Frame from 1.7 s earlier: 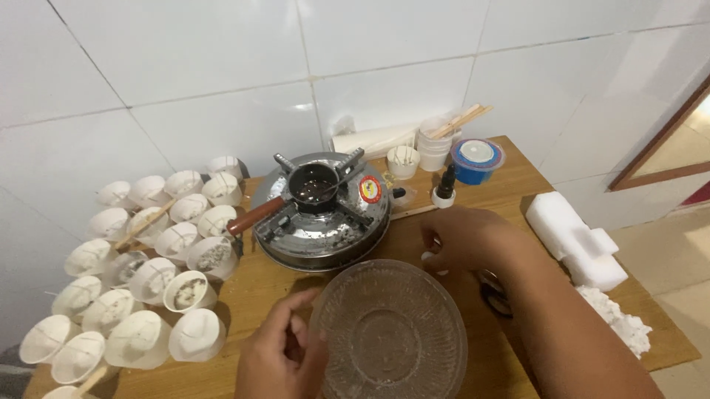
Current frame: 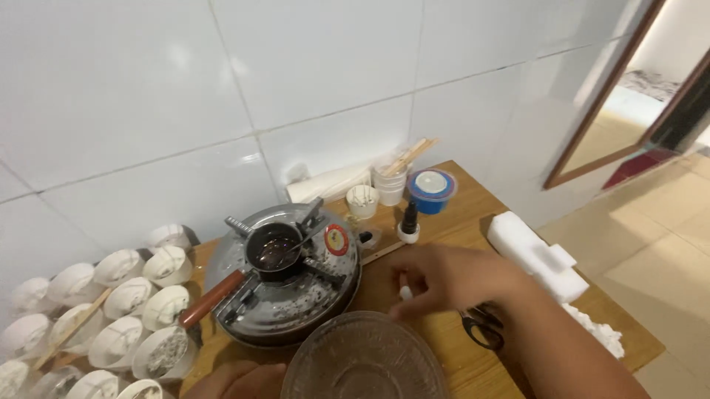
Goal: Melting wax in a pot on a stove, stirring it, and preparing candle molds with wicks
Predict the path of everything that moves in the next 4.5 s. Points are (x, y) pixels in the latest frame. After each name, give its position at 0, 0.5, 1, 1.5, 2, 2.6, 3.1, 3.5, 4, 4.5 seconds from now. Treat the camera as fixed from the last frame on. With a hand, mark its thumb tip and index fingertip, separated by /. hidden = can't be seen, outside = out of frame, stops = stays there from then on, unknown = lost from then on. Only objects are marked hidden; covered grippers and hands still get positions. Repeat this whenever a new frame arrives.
small white thread spool: (405, 290) (415, 301) stops
black-handled scissors: (479, 321) (479, 321) (479, 321) (479, 321) (479, 321) (460, 313) (478, 314) (499, 332) stops
rough white wax chunk: (596, 332) (596, 332) (596, 332) (601, 349) (574, 342) (562, 369) stops
flat wooden stick: (383, 252) (383, 252) (383, 252) (383, 252) (383, 252) (383, 252) (383, 252) (383, 252) (372, 270) (386, 278)
right hand: (392, 318)/(403, 298) (428, 314)/(406, 258) (586, 307)/(605, 272) (603, 379)/(595, 326) (581, 370)/(591, 340) (468, 351)/(455, 302) (478, 325)/(493, 312) (433, 279)/(428, 269) (395, 260)/(403, 260) (412, 264)/(403, 266)

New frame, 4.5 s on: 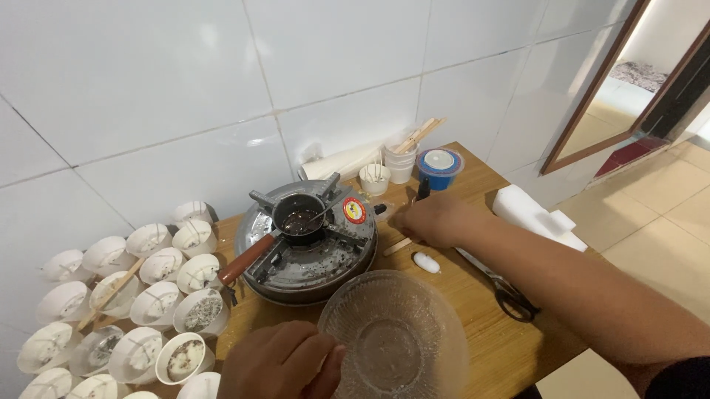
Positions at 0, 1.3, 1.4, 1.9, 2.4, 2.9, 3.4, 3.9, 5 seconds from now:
clear plastic bowl: (393, 341) (393, 341) (393, 341) (393, 341) (393, 341) (398, 323) (436, 289) (460, 254) (415, 320)
flat wooden stick: (398, 246) (413, 140) (412, 140) (421, 147) stops
left hand: (342, 343)/(329, 351) (342, 345)/(323, 356) (345, 340)/(324, 355) (338, 341)/(317, 354) (282, 323)/(270, 337) (164, 317)/(147, 287) (134, 368)/(117, 341) (154, 376)/(135, 360) (154, 384)/(133, 363)
right hand: (423, 232)/(414, 233) (421, 127)/(422, 118) (420, 128)/(421, 120) (405, 207)/(411, 214) (399, 265)/(423, 255) (425, 276)/(422, 282) (444, 237)/(453, 242) (456, 208)/(456, 221) (420, 268)/(432, 273)

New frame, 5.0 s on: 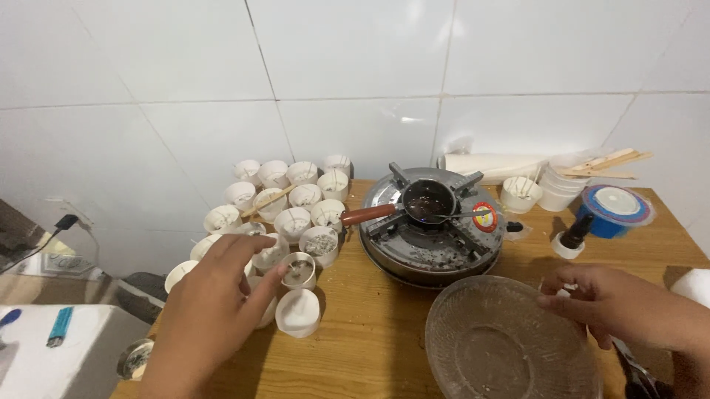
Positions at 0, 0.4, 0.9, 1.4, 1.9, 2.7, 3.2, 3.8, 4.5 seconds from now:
clear plastic bowl: (510, 347) (509, 341) (507, 338) (509, 334) (509, 330) (506, 333) (504, 336) stops
paper cup candle with wick: (222, 219) (222, 219) (222, 219) (222, 219) (222, 219) (222, 219) (222, 219) (219, 220) (205, 204)
left hand: (282, 271)/(274, 251) (247, 293)/(241, 270) (238, 310)/(229, 285) (222, 251)/(226, 241) (194, 253)/(197, 241) (179, 241)/(192, 236) (197, 223)/(193, 230) (201, 214)/(199, 214) (174, 208)/(187, 199)
right hand: (538, 302)/(550, 314) (533, 307)/(543, 316) (529, 308)/(530, 319) (527, 308)/(511, 308) (534, 307)/(524, 316) (528, 304)/(516, 308) (524, 304)/(515, 304) (525, 303)/(519, 302) (523, 300)/(506, 294)

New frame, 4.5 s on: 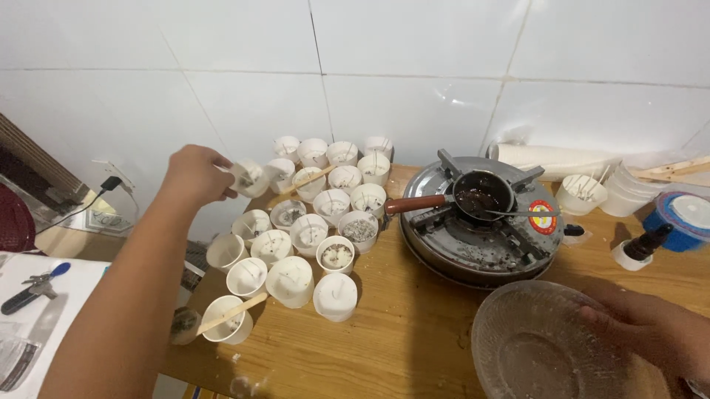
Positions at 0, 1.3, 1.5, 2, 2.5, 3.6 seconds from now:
clear plastic bowl: (554, 346) (679, 395) outside outside (672, 398) (685, 328)
paper cup candle with wick: (251, 178) (465, 358) (488, 364) (478, 358) (478, 358) (501, 344)
left hand: (222, 181)/(234, 172) (440, 346)/(441, 351) (463, 346)/(460, 347) (470, 362)/(476, 350) (479, 382)/(477, 352) (485, 313)/(479, 300)
right hand: (581, 310)/(559, 300) (672, 325)/(643, 336) outside outside (685, 353)/(691, 355) outside

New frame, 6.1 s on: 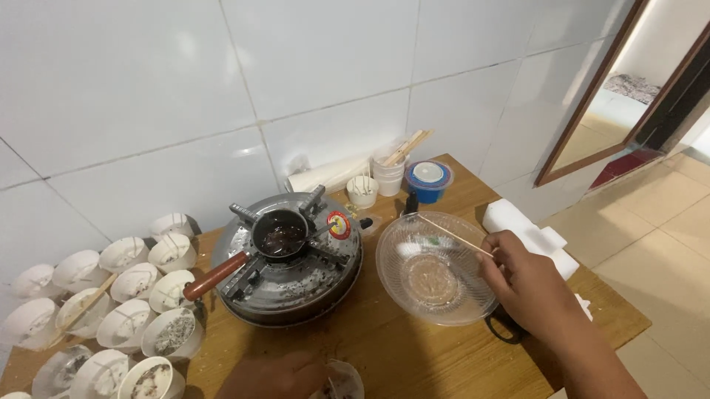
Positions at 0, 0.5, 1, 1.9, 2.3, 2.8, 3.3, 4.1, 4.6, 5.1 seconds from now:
clear plastic bowl: (438, 268) (438, 268) (438, 268) (442, 288) (433, 294) (443, 327) stops
small white thread spool: (408, 248) (408, 248) (408, 248) (408, 248) (408, 248) (403, 254) (436, 274) (437, 329) stops
black-handled scissors: (496, 315) (496, 315) (496, 315) (496, 315) (496, 315) (496, 315) (496, 315) (496, 315) (513, 322) (518, 346)
flat wooden stick: (454, 235) (463, 243) (482, 278) (376, 371) (377, 376) (378, 383) (378, 382) (386, 387) (381, 381) (385, 386)
right hand: (481, 260)/(485, 256) (490, 265)/(495, 269) (503, 295)/(507, 294) (432, 238)/(438, 233) (415, 233)/(407, 244) (405, 256)/(408, 254) (433, 264)/(445, 255) (526, 318)/(545, 330) (518, 330)/(524, 329) (513, 358)/(531, 355)

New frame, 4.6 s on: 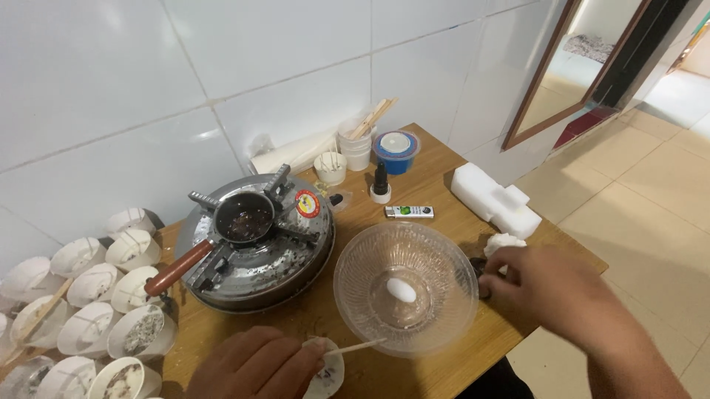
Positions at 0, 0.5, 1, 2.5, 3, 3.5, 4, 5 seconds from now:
clear plastic bowl: (406, 287) (406, 287) (406, 287) (402, 240) (384, 226) stops
black-handled scissors: (477, 275) (484, 298) (535, 272) (419, 233) stops
flat wooden stick: (354, 347) (358, 351) (363, 353) (356, 344) (329, 317) (316, 330) (319, 323) (305, 348)
left hand: (322, 358)/(323, 339) (323, 364)/(324, 341) (326, 367)/(326, 345) (317, 350)/(321, 338) (302, 344)/(297, 329) (276, 335)/(276, 328) (282, 346)/(282, 334) (280, 370)/(286, 354)
right hand: (485, 283)/(491, 282) (482, 310)/(499, 305) (556, 309)/(585, 314) (431, 200)/(436, 207) (378, 217)/(385, 212) (345, 324)/(331, 322) (341, 309)/(352, 312) (336, 329)/(354, 332)

